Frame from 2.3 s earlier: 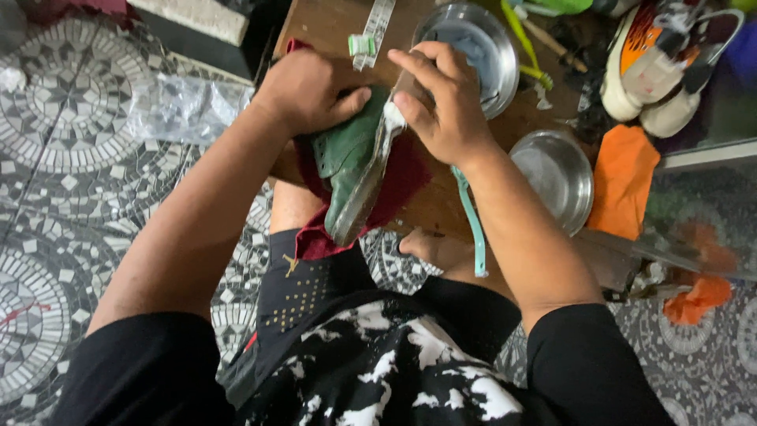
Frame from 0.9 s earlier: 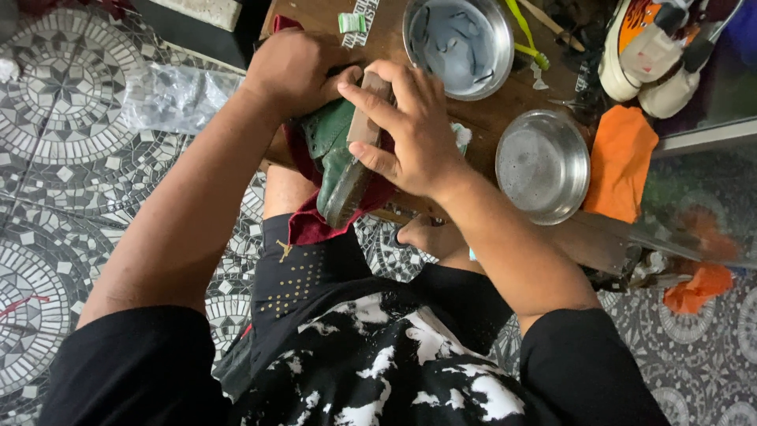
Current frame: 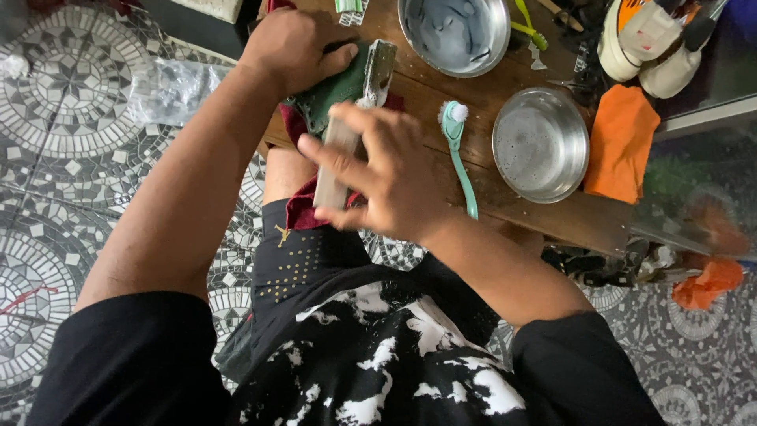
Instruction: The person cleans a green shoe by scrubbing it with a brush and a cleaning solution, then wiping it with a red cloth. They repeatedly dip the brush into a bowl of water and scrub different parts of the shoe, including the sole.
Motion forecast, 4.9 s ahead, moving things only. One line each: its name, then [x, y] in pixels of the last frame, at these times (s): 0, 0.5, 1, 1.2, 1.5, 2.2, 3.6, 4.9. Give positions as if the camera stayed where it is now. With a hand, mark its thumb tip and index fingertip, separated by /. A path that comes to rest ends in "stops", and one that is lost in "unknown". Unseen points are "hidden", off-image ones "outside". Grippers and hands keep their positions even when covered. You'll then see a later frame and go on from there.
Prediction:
green boot: [337, 95] [333, 113] [341, 112] [334, 112] [336, 109] [328, 111] [340, 110] [339, 111]
wooden scrub brush: [337, 160] [369, 93] [387, 32] [376, 90] [387, 35] [365, 104] [383, 22] [383, 22]
right hand: [315, 217]/[304, 141] [351, 123]/[340, 63] [365, 49]/outside [369, 132]/[355, 69] [371, 68]/[366, 9] [347, 140]/[342, 75] [371, 43]/outside [369, 38]/outside

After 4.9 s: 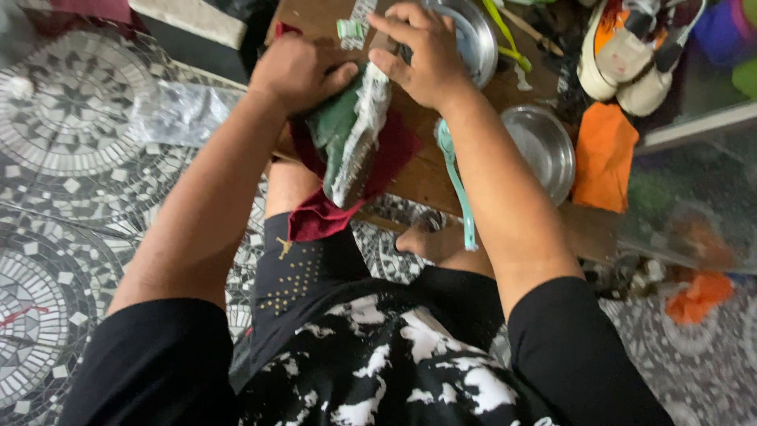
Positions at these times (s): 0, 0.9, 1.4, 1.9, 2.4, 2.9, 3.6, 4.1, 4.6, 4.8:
green boot: [343, 124] [342, 112] [341, 123] [327, 122] [334, 145] [338, 128] [338, 127] [333, 132] stops
wooden scrub brush: [386, 43] [347, 178] [384, 87] [378, 52] [365, 78] [399, 127] [376, 43] [391, 123] [376, 53] [373, 106]
left hand: [358, 71]/[358, 54] [358, 67]/[356, 53] [360, 71]/[363, 52] [333, 37]/[315, 48] [321, 67]/[286, 94] [335, 58]/[309, 77] [334, 64]/[314, 80] stops
right hand: [373, 56]/[369, 18] [330, 230]/[318, 161] [373, 119]/[361, 66] [370, 76]/[358, 8] [352, 92]/[341, 42] [400, 166]/[373, 109] [364, 61]/[355, 25] [399, 157]/[365, 108] [365, 75]/[351, 29] [379, 138]/[344, 89]

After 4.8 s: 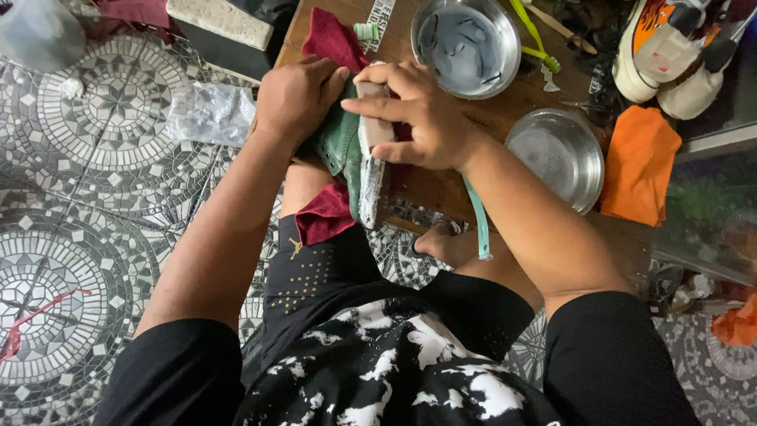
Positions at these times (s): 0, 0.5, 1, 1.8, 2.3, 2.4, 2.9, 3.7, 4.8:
green boot: [343, 140] [349, 138] [341, 144] [346, 135] [348, 126] [347, 128] [347, 133] [345, 132] [360, 127]
wooden scrub brush: [375, 115] [374, 55] [370, 116] [380, 181] [374, 201] [370, 224] [382, 97] [374, 198] [392, 84]
left hand: [346, 71]/[328, 88] [345, 71]/[327, 87] [346, 69]/[329, 84] [345, 69]/[330, 84] [344, 68]/[328, 82] [344, 69]/[327, 84] [345, 69]/[327, 85] [345, 70]/[326, 89] [379, 180]/[376, 132]
right hand: [379, 147]/[347, 97] [365, 44]/[351, 31] [364, 151]/[338, 100] [369, 221]/[355, 170] [360, 248]/[350, 193] [363, 268]/[341, 220] [371, 134]/[363, 80] [368, 243]/[351, 189] [391, 94]/[384, 51]

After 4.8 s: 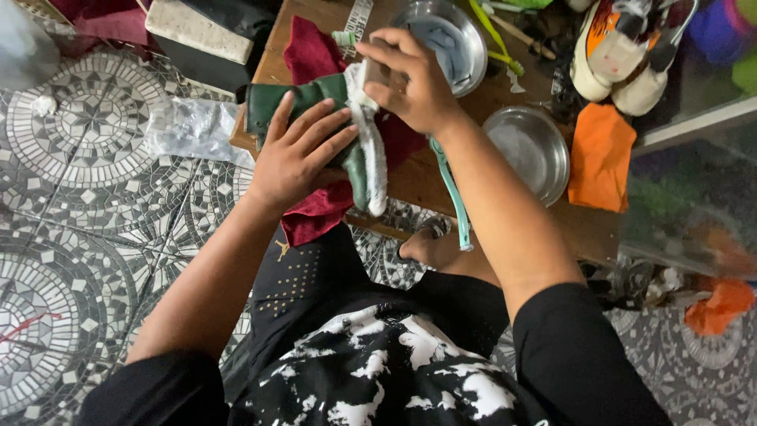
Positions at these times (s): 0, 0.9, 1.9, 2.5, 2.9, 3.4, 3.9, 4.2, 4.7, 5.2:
green boot: [341, 118] [362, 103] [356, 100] [355, 88] [355, 91] [365, 85] [367, 94] [344, 89] [352, 97] [340, 164]
wooden scrub brush: [369, 78] [413, 78] [399, 98] [397, 60] [402, 72] [385, 135] [377, 9] [381, 79] [403, 55] [376, 127]
left hand: [360, 170]/[356, 124] [360, 130]/[369, 56] [359, 127]/[365, 51] [356, 109]/[359, 40] [354, 116]/[358, 47] [356, 108]/[358, 40] [358, 120]/[356, 51] [346, 112]/[354, 37] [358, 137]/[362, 54] [343, 205]/[344, 131]
right hand: [369, 87]/[361, 48] [416, 145]/[402, 59] [378, 176]/[367, 93] [375, 135]/[369, 45] [379, 142]/[386, 56] [366, 168]/[361, 153] outside [357, 150]/[347, 65] [397, 119]/[380, 33] [388, 127]/[370, 97]

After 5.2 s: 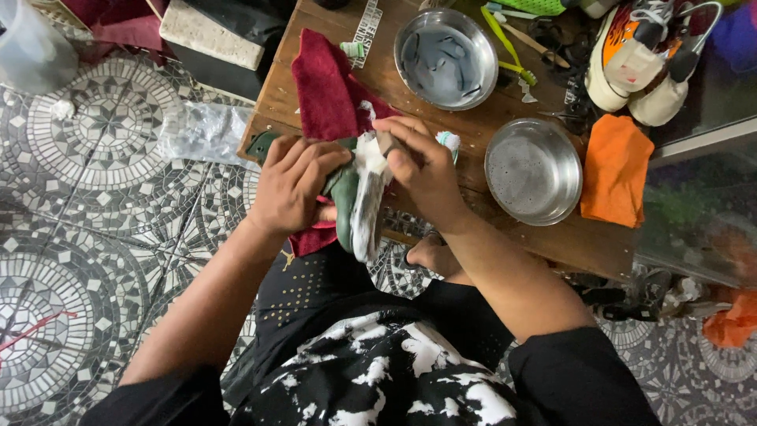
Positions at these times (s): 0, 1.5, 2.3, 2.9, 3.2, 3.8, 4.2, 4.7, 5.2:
green boot: [343, 187] [342, 207] [351, 188] [344, 169] [335, 157] [334, 161] [329, 173] [315, 163] [331, 174]
wooden scrub brush: [378, 151] [379, 173] [541, 173] stops
red cloth: [336, 112] [336, 112] [336, 112] [336, 112] [375, 142] [343, 95] [355, 109] [401, 130] [356, 111]
left hand: [346, 229]/[348, 153] [340, 239]/[349, 180] [340, 233]/[349, 163] [340, 209]/[340, 149] [329, 199]/[342, 144] [348, 143]/[313, 106] [337, 164]/[300, 116] [330, 144]/[298, 115] [337, 147]/[312, 105]
right hand: [391, 152]/[374, 120] [383, 183]/[363, 147] [531, 195]/[534, 158] [405, 177]/[414, 143] [405, 169]/[405, 165] [379, 175]/[375, 162] [370, 176]/[375, 164] [370, 142]/[376, 123] [337, 90]/[329, 72]

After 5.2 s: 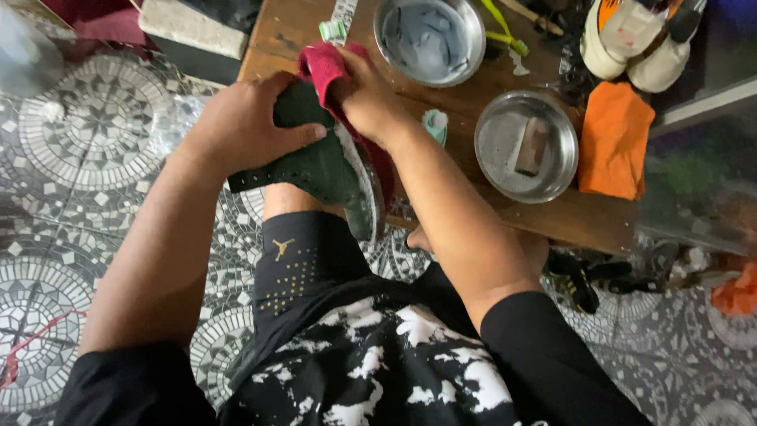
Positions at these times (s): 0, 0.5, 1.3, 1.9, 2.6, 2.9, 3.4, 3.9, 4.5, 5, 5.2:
green boot: [317, 156] [319, 166] [312, 157] [301, 153] [303, 144] [300, 153] [334, 163] [326, 144] [333, 164] [325, 144] [320, 136]
red cloth: [343, 89] [334, 99] [336, 103] [339, 124] [348, 169] [346, 152] [342, 109] [394, 146] [368, 125] [391, 129] [374, 173]
left hand: [321, 127]/[293, 84] [326, 109]/[319, 90] [327, 117]/[318, 90] [326, 116]/[312, 99] [302, 114]/[294, 111] [300, 112]/[293, 107] [326, 110]/[302, 97] [336, 113]/[309, 94] [331, 113]/[309, 91] [334, 113]/[310, 91] [334, 110]/[308, 98]
right hand: [317, 65]/[307, 47] [347, 127]/[348, 126] [350, 137]/[350, 139] [370, 151]/[348, 134] [383, 250]/[374, 221] [380, 176]/[358, 138] [366, 121]/[358, 129] [411, 233]/[403, 163] [359, 132]/[358, 142] [380, 165]/[382, 164] [386, 220]/[372, 186]

